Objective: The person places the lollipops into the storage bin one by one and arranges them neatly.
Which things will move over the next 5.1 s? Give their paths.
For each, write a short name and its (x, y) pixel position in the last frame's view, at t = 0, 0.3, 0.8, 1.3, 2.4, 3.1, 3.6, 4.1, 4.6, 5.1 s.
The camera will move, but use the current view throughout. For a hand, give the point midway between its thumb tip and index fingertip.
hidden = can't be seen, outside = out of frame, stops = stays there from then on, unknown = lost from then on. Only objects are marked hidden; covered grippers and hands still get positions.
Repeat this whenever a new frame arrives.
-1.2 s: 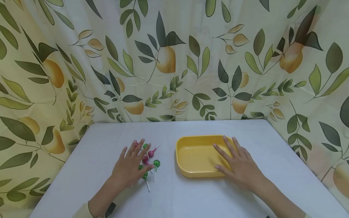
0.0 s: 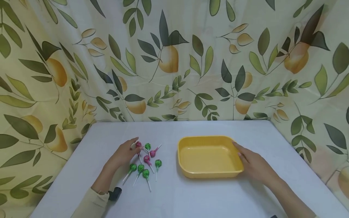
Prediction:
pink lollipop: (139, 145) (139, 145) (139, 145) (140, 145) (141, 144) (146, 139) (154, 137) (166, 137) (178, 139) (186, 143)
left hand: (146, 143) (147, 142) (146, 142) (145, 143) (147, 142) (152, 136) (161, 135) (173, 135) (185, 136) (192, 141)

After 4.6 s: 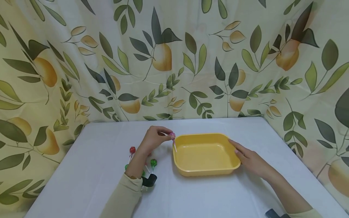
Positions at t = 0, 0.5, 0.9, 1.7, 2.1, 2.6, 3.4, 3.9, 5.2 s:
pink lollipop: (173, 137) (181, 141) (182, 143) (183, 147) (182, 148) (181, 153) stops
left hand: (180, 135) (187, 139) (190, 141) (191, 144) (190, 145) (190, 144) (191, 144) (187, 139) (149, 141)

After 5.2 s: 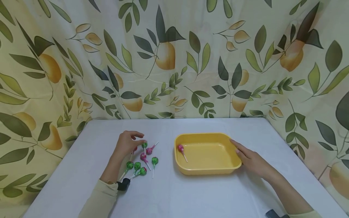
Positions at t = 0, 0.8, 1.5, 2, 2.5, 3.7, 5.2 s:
red lollipop: (135, 150) (135, 150) (134, 149) (134, 148) (134, 147) (133, 146) (151, 137)
left hand: (151, 139) (144, 141) (144, 144) (144, 145) (143, 147) (141, 145) (158, 135)

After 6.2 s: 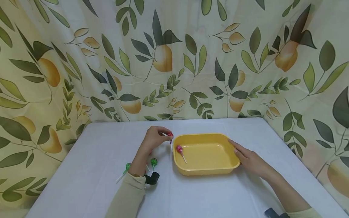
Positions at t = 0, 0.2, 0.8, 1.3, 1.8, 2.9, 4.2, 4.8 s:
red lollipop: (171, 137) (175, 138) (183, 141) (188, 145) (188, 147) (186, 150) stops
left hand: (179, 136) (183, 136) (191, 139) (195, 143) (195, 145) (195, 145) (177, 138) (162, 141)

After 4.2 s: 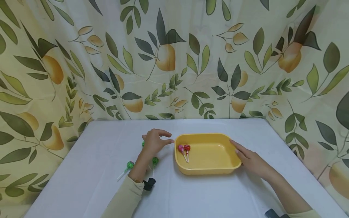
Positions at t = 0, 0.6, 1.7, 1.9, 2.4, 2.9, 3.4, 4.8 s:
green lollipop: (143, 145) hidden (145, 145) (145, 145) (145, 147) (146, 144) (153, 140) (176, 138)
left hand: (179, 138) (163, 140) (151, 143) (152, 144) (151, 145) (152, 142) (159, 137) (184, 134)

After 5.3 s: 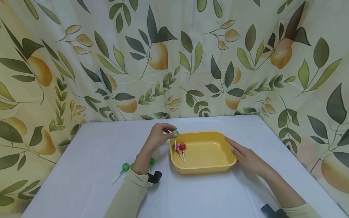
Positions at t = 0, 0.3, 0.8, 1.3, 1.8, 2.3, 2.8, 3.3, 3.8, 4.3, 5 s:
green lollipop: (175, 135) (181, 137) (188, 141) (189, 145) (190, 145) (189, 146) stops
left hand: (183, 132) (188, 135) (195, 138) (196, 142) (198, 142) (197, 143) (196, 144) (196, 140) (189, 137) (179, 140) (151, 152)

